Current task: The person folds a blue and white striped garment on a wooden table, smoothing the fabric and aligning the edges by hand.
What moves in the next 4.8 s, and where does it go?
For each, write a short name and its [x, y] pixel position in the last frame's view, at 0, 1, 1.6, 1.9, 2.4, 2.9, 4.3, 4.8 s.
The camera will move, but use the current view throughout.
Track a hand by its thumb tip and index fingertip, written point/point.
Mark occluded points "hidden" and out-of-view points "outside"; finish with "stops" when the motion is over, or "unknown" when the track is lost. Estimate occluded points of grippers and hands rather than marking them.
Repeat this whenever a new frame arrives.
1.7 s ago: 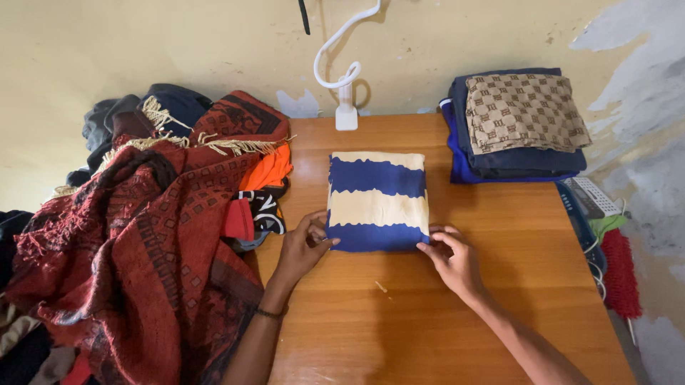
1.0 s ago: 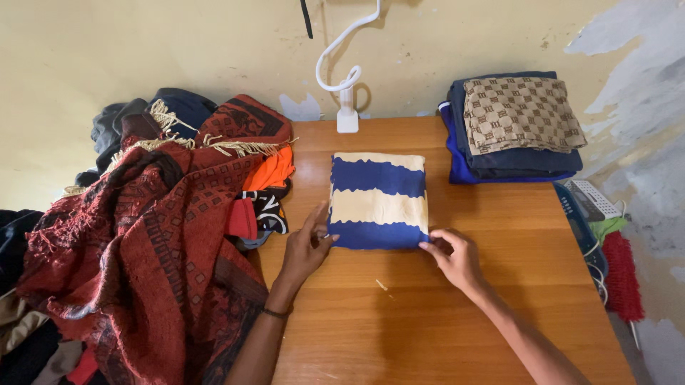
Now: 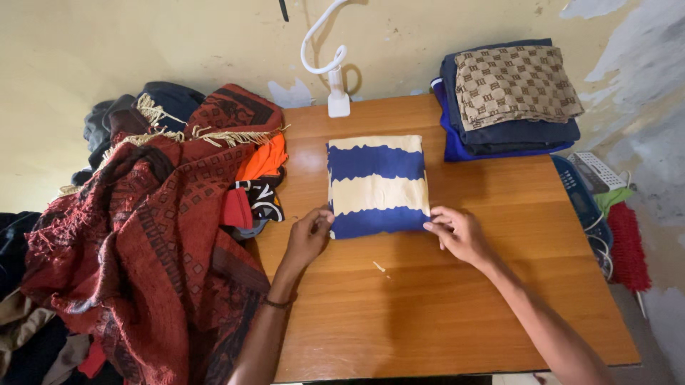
folded blue and white striped garment: [378, 187] [377, 193] [379, 177] [381, 177] [397, 219] stops
left hand: [331, 219]/[332, 220] [370, 183]/[350, 161] [375, 160]/[352, 141] [353, 155]/[334, 150] [340, 192]/[337, 193] [333, 183]/[339, 174] [337, 174]/[345, 168] [336, 175]/[343, 168]
right hand: [427, 227]/[429, 219] [375, 185]/[391, 158] [379, 154]/[389, 133] [382, 153]/[394, 131] [418, 172]/[416, 162] [427, 170]/[422, 162] stops

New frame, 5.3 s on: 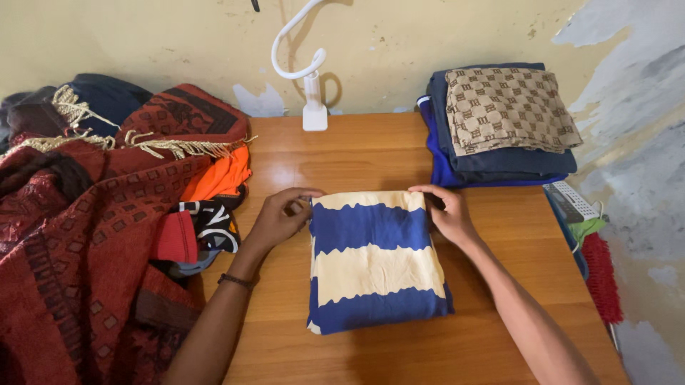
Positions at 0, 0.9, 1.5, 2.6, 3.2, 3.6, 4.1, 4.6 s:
left hand: [309, 208]/[319, 195] [309, 208]/[318, 200] [311, 196]/[310, 198] [306, 199]/[312, 192] [309, 210]/[320, 190] [317, 207]/[323, 190] [317, 209]/[308, 209] [310, 202]/[312, 197]

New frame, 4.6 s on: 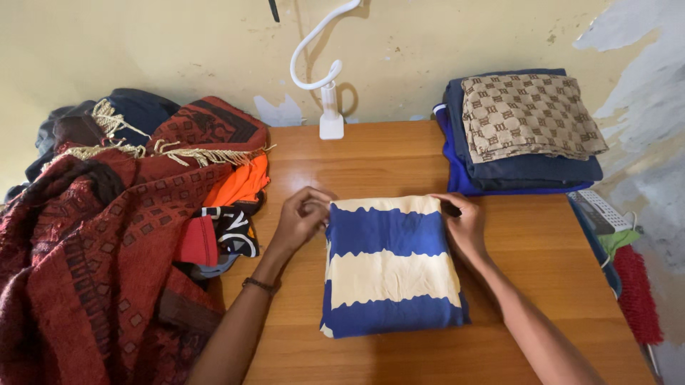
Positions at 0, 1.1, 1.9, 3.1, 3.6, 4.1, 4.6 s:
left hand: [328, 207]/[329, 203] [330, 197]/[321, 190] [333, 197]/[325, 195] [333, 198]/[332, 192] stops
right hand: [436, 206]/[432, 194] [433, 202]/[429, 191] [440, 202]/[436, 193] [434, 200]/[443, 184] [440, 198]/[443, 188] [457, 196]/[454, 184] [445, 202]/[437, 189]

